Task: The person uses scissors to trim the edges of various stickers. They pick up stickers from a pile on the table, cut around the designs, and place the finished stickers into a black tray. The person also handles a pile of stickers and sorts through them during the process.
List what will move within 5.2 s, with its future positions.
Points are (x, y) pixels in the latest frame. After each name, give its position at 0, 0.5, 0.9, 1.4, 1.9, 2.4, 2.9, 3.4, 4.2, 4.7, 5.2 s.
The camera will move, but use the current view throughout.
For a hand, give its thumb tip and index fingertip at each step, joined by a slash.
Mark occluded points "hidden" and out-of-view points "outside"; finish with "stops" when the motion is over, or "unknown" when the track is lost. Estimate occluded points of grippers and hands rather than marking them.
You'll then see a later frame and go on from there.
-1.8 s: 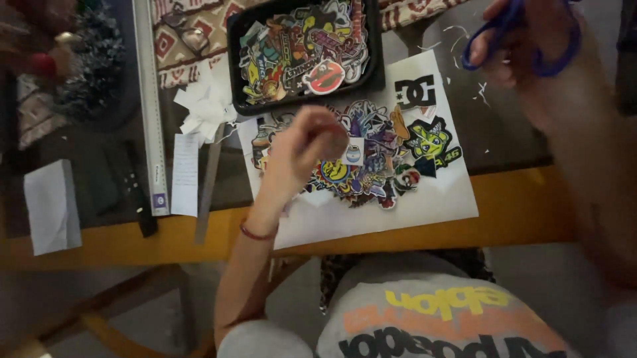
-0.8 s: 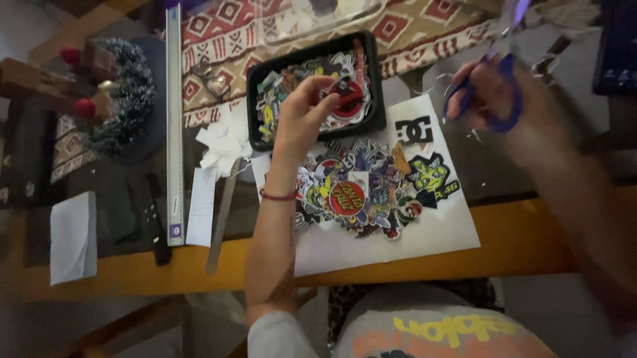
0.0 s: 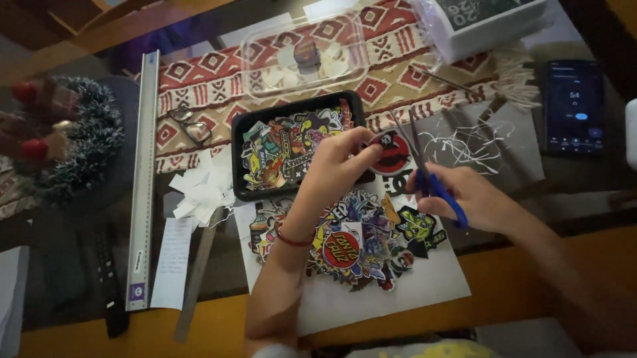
blue-handled scissors: (424, 176) (418, 176) (417, 177) (420, 177) (419, 179) (418, 180) (426, 178) (440, 184) (426, 176) stops
round red and black prohibition-sign sticker: (389, 152) (386, 159) (386, 160) (383, 160) (378, 162) (386, 169) (399, 170) (415, 171) (392, 168) stops
left hand: (380, 148)/(381, 145) (380, 153)/(380, 150) (379, 151)/(379, 147) (373, 152)/(372, 158) (374, 145)/(374, 153) (382, 151)/(382, 159) (392, 152)/(395, 156) (399, 158)/(404, 159) (389, 152)/(393, 152) stops
right hand: (410, 206)/(415, 200) (408, 212)/(421, 207) (406, 217)/(421, 210) (419, 218)/(423, 207) (417, 218)/(422, 208) (417, 223)/(415, 209) (416, 222)/(415, 210) (422, 218)/(419, 204) (419, 219)/(419, 202) (413, 227)/(414, 210) (414, 225)/(415, 208)

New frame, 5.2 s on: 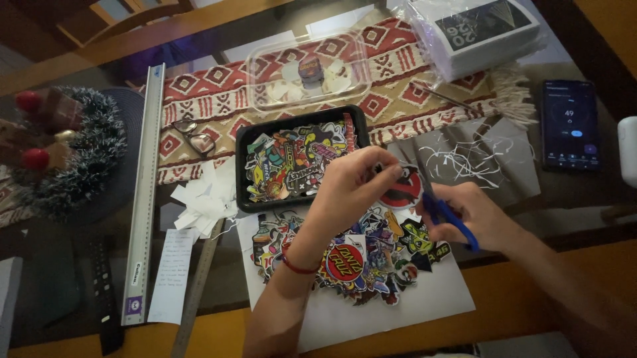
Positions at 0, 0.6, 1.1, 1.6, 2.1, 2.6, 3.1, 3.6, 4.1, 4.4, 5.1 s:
round red and black prohibition-sign sticker: (400, 187) (394, 183) (381, 173) (392, 164) (389, 165) (394, 168) (389, 166) (387, 167) (401, 175) (399, 174) (387, 174)
left hand: (399, 172)/(400, 171) (394, 170)/(395, 158) (392, 165)/(380, 143) (396, 163)/(400, 159) (392, 163)/(397, 172) (395, 168)/(397, 179) (392, 168)/(394, 174) (387, 169)/(391, 171) (403, 172)/(407, 177) (402, 173)/(404, 180) (392, 174)/(395, 174)

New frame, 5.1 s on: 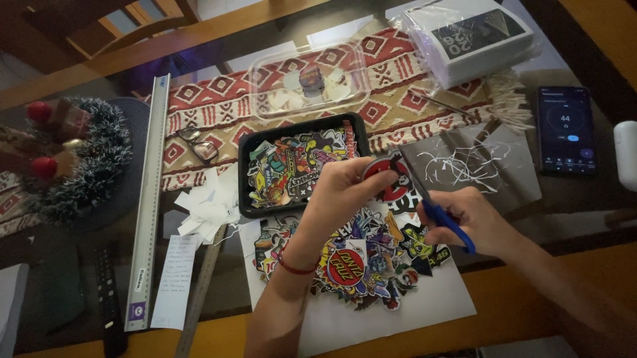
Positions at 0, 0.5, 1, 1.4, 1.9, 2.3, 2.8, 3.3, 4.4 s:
blue-handled scissors: (425, 197) (424, 198) (421, 201) (422, 205) (420, 202) (422, 201) (442, 216) (451, 223) (445, 212)
round red and black prohibition-sign sticker: (385, 178) (383, 178) (393, 189) (397, 194) (396, 194) (396, 194) (419, 199) (432, 202) (420, 197)
left hand: (390, 178)/(393, 178) (387, 179)/(390, 175) (389, 177)/(396, 180) (393, 178)/(399, 183) (392, 179)/(399, 184) (392, 178)/(399, 183) (406, 185)/(411, 202) (412, 187)/(413, 210) (402, 181)/(411, 196)
right hand: (418, 240)/(425, 225) (415, 240)/(425, 228) (415, 251)/(417, 231) (423, 255)/(413, 229) (419, 251)/(417, 228) (417, 247)/(419, 228) (425, 248)/(409, 219) (431, 246)/(414, 228) (427, 243)/(426, 229)

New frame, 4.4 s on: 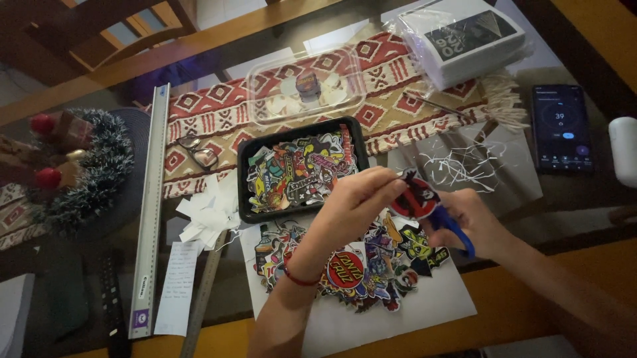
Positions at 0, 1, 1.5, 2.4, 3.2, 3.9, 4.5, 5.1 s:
blue-handled scissors: (440, 212) (423, 201) (421, 201) (429, 196) (422, 200) (427, 198) (433, 195) (434, 194)
round red and black prohibition-sign sticker: (414, 198) (382, 190) (373, 186) (393, 173) (383, 164) (394, 171) (402, 168) (400, 166)
left hand: (396, 182)/(405, 197) (380, 169)/(384, 178) (378, 168)/(380, 175) (389, 182)/(392, 194) (377, 173)/(380, 174) (390, 178)/(392, 178) (395, 178)/(400, 174) (392, 174)/(398, 171)
right hand: (422, 243)/(422, 229) (413, 245)/(416, 228) (412, 246)/(418, 229) (419, 240)/(409, 218) (413, 246)/(413, 228) (417, 248)/(412, 231) (428, 244)/(415, 225) (422, 236)/(419, 219)

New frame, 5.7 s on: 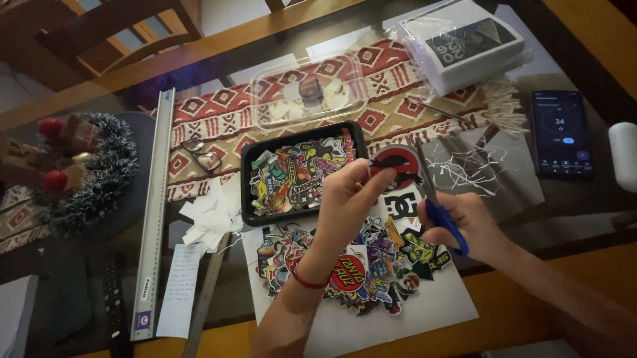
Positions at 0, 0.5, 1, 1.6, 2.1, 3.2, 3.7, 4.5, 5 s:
blue-handled scissors: (430, 198) (436, 199) (432, 199) (427, 198) (429, 199) (424, 202) (424, 202) (423, 202) (420, 206)
round red and black prohibition-sign sticker: (396, 167) (408, 176) (401, 178) (393, 173) (403, 182) (390, 178) (395, 186) (387, 181) (393, 190)
left hand: (387, 176)/(391, 176) (398, 181)/(400, 192) (389, 181)/(389, 195) (382, 177)/(386, 189) (391, 178)/(392, 197) (383, 174)/(389, 182) (388, 177)/(394, 189) (386, 175)/(390, 180) (391, 176)/(397, 189)
right hand: (419, 238)/(420, 222) (420, 238)/(416, 219) (418, 242)/(421, 224) (419, 238)/(421, 226) (417, 244)/(415, 227) (415, 244)/(416, 230) (414, 248)/(412, 230) (411, 243)/(416, 231) (411, 252)/(405, 230)

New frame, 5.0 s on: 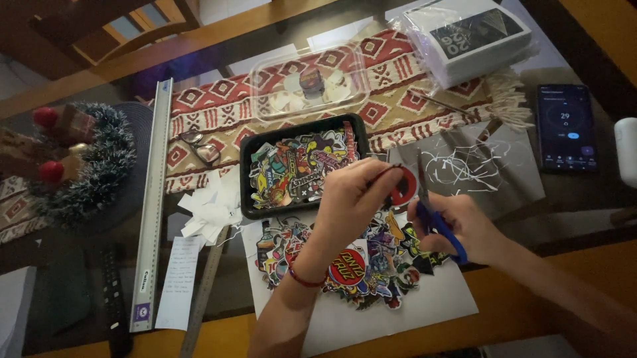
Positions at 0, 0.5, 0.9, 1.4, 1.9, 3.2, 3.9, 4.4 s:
blue-handled scissors: (423, 201) (423, 203) (420, 206) (416, 211) (416, 209) (492, 145) (448, 170) (457, 172)
round red and black prohibition-sign sticker: (396, 185) (392, 185) (385, 189) (388, 201) (386, 203) (404, 182) (416, 203) (417, 198)
left hand: (395, 171)/(401, 184) (390, 172)/(397, 180) (383, 176)/(388, 183) (390, 190)/(394, 194) (390, 193)/(394, 197) (399, 175)/(399, 189) (416, 192)/(416, 194) (420, 194)/(420, 191)
right hand: (413, 248)/(408, 226) (413, 246)/(417, 230) (412, 248)/(419, 234) (418, 260)/(416, 239) (413, 258)/(419, 238) (502, 156)/(459, 170) (427, 190)/(425, 197) (432, 192)/(430, 190)

